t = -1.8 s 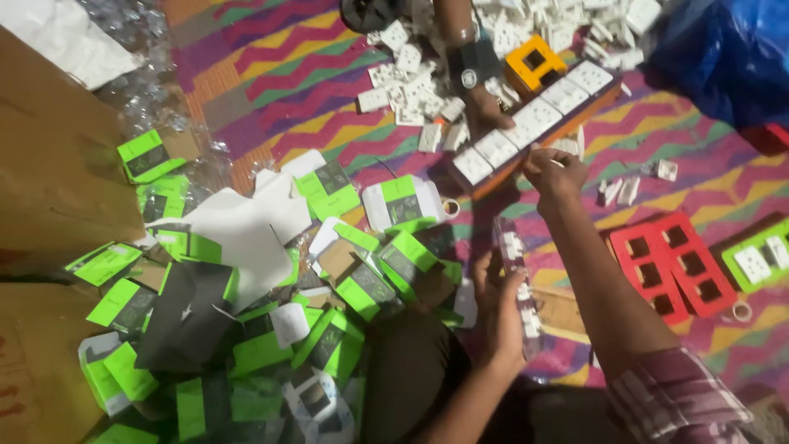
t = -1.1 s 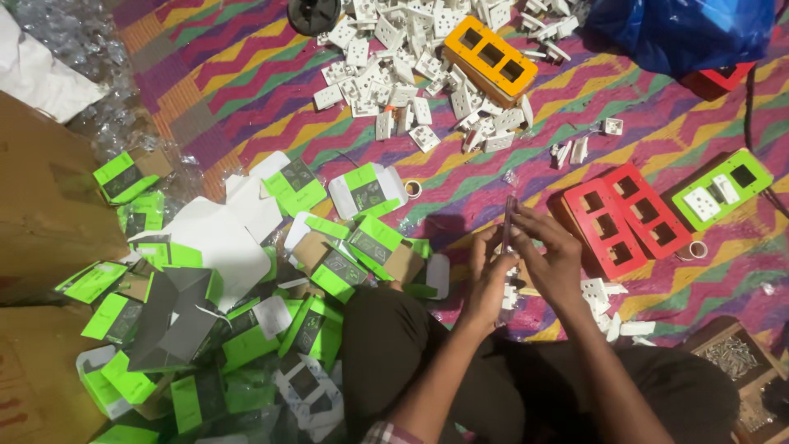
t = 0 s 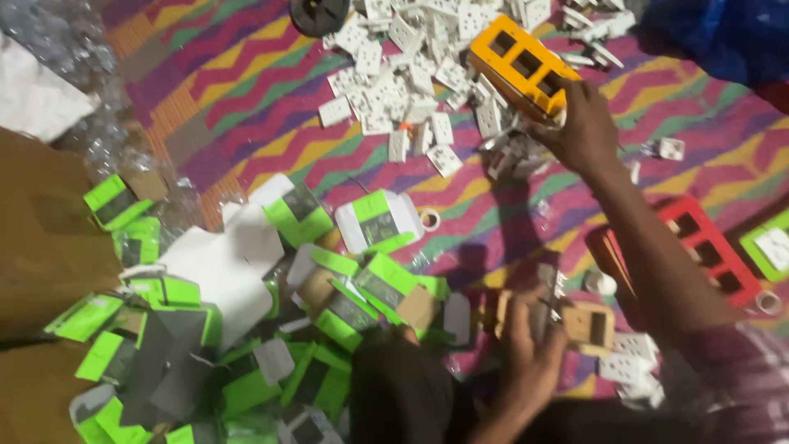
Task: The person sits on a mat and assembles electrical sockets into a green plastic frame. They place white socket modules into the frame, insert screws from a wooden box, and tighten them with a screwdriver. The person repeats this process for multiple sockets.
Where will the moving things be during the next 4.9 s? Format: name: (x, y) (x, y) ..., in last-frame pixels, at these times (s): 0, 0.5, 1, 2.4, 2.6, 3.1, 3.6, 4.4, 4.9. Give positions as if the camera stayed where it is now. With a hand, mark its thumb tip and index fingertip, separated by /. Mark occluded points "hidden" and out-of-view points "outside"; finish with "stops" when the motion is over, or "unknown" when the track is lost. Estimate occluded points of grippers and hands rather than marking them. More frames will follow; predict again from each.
purple faceplate with white sockets: (544, 311) (535, 308) (511, 277) (576, 309) (568, 316) (556, 326) (554, 333) (552, 331) (565, 322)
yellow three-slot switch box: (526, 68) (533, 70) (536, 229) (522, 243) stops
left hand: (558, 331)/(544, 297) (548, 332)/(541, 298) (524, 299)/(518, 263) (582, 325)/(588, 298) (575, 333)/(584, 299) (565, 330)/(567, 302) (565, 340)/(566, 309) (559, 347)/(559, 312) (564, 358)/(584, 329)
right hand: (530, 129)/(556, 79) (526, 111)/(562, 81) (563, 240)/(561, 209) (576, 298)/(582, 288) (576, 296)/(574, 292) (568, 306)/(573, 296) (574, 313)/(575, 304) (570, 315)/(572, 301) (618, 299)/(611, 292)

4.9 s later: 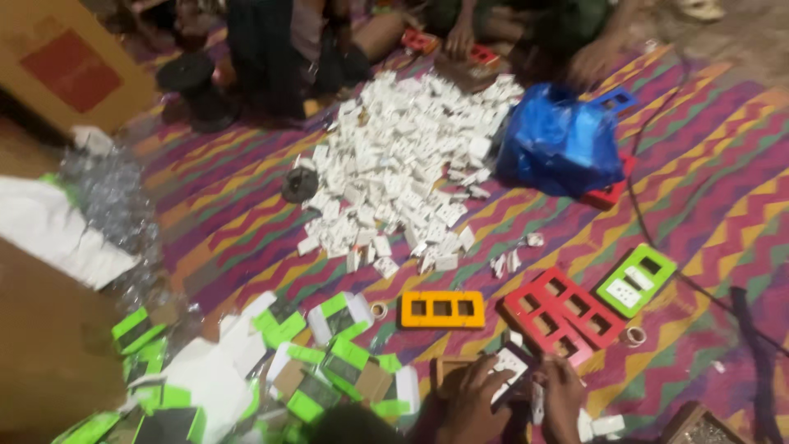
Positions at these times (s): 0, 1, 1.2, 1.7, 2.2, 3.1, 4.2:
purple faceplate with white sockets: (499, 376) (480, 380) (485, 381) (488, 383) stops
left hand: (508, 412)/(513, 378) (472, 404)/(487, 357) (477, 407)/(490, 357) (483, 416)/(492, 360) stops

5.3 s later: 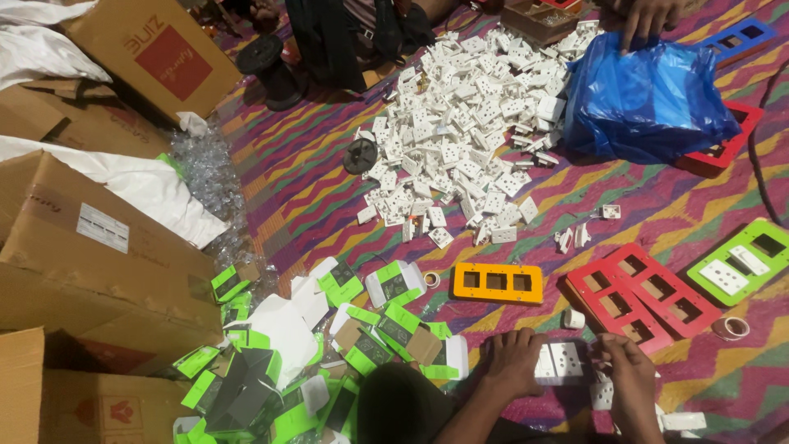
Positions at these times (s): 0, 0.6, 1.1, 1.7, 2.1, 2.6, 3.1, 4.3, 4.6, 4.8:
right hand: (609, 338)/(600, 340) (575, 355)/(596, 334) (570, 359)/(586, 342) (568, 358)/(594, 337) (568, 358)/(590, 335) stops

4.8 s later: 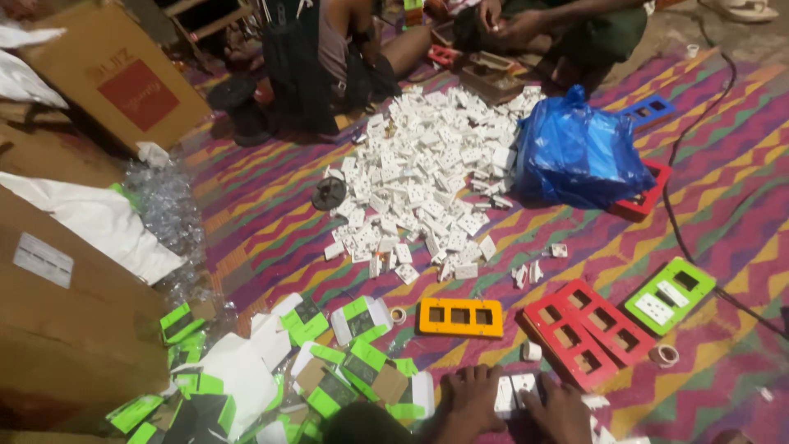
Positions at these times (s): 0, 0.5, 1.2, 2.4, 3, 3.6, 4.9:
brown wooden switchboard base: hidden hidden hidden (506, 420) (508, 423) (506, 408) (514, 361)
left hand: (503, 428)/(498, 367) (507, 428)/(502, 366) (510, 431)/(504, 367) (482, 436)/(456, 385) (467, 434)/(465, 399) (465, 419)/(464, 392) (463, 391)/(467, 353)
right hand: (523, 393)/(543, 374) (524, 393)/(543, 373) (524, 395)/(543, 368) (546, 399)/(549, 379) outside/(538, 381) (533, 415)/(528, 368) (550, 400)/(554, 362)

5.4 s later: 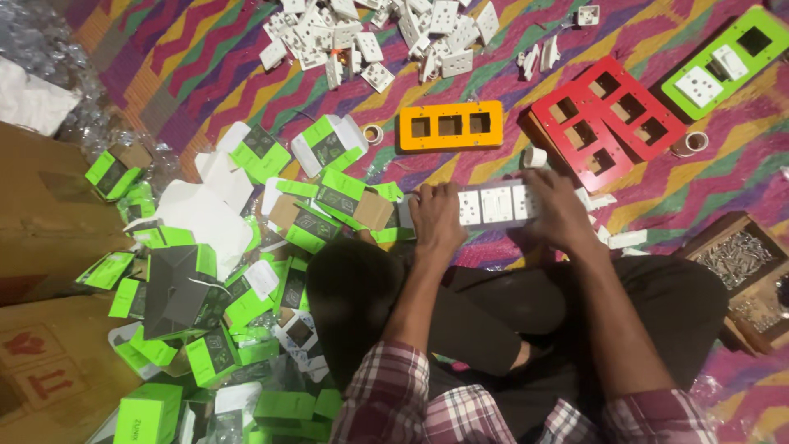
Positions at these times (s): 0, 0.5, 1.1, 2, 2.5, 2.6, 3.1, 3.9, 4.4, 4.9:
purple faceplate with white sockets: (496, 205) (490, 210) (489, 212) outside outside stops
brown wooden switchboard base: (496, 215) (486, 221) (482, 224) (759, 150) (762, 167) stops
green faceplate with white socket: (725, 63) (725, 63) (725, 63) (725, 63) (733, 42) (737, 47) (568, 135) (484, 229) (490, 219) (503, 203)
light wooden switchboard base: hidden hidden hidden (695, 72) (717, 76) (722, 72) (545, 165) (484, 242) (491, 236) (491, 236)
white switch module: (730, 62) (730, 62) (730, 62) (730, 62) hidden hidden hidden (488, 228) (499, 218) (511, 206)
left hand: (456, 224)/(452, 190) (457, 233)/(455, 186) (460, 228)/(472, 184) (494, 198)/(481, 165) (509, 194)/(496, 161) (508, 194)/(495, 164) (466, 185)/(457, 170) (447, 208)/(435, 192) (487, 213)/(447, 171) (489, 224)/(457, 152)
right hand: (521, 226)/(524, 173) (515, 231)/(516, 179) (505, 235)/(509, 186) (743, 150)/outside (690, 117)/(675, 65) (705, 121)/(686, 67) (544, 201)/(563, 124) (518, 258)/(527, 215) (537, 251)/(546, 200) (548, 235)/(563, 177)

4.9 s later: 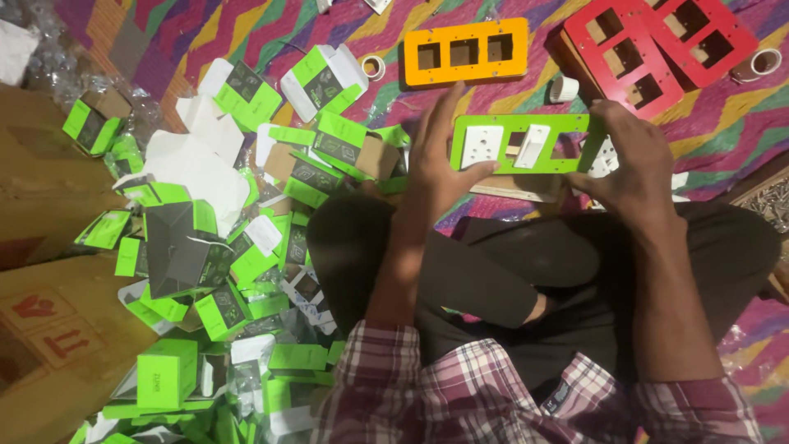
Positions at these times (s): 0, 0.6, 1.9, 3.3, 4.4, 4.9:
green faceplate with white socket: (526, 144) (533, 138) (536, 141) (577, 196) (579, 225) (580, 226)
white switch module: (531, 146) (539, 140) (548, 140) hidden hidden hidden
left hand: (505, 168)/(470, 83) (497, 161)/(473, 90) (506, 149)/(497, 118) (534, 165)/(527, 139) (555, 201)/(562, 167) (551, 205)/(560, 171)
right hand: (571, 177)/(595, 109) (572, 174)/(599, 105) (539, 152)/(557, 139) outside (576, 202)/(578, 188) (572, 201)/(577, 194)

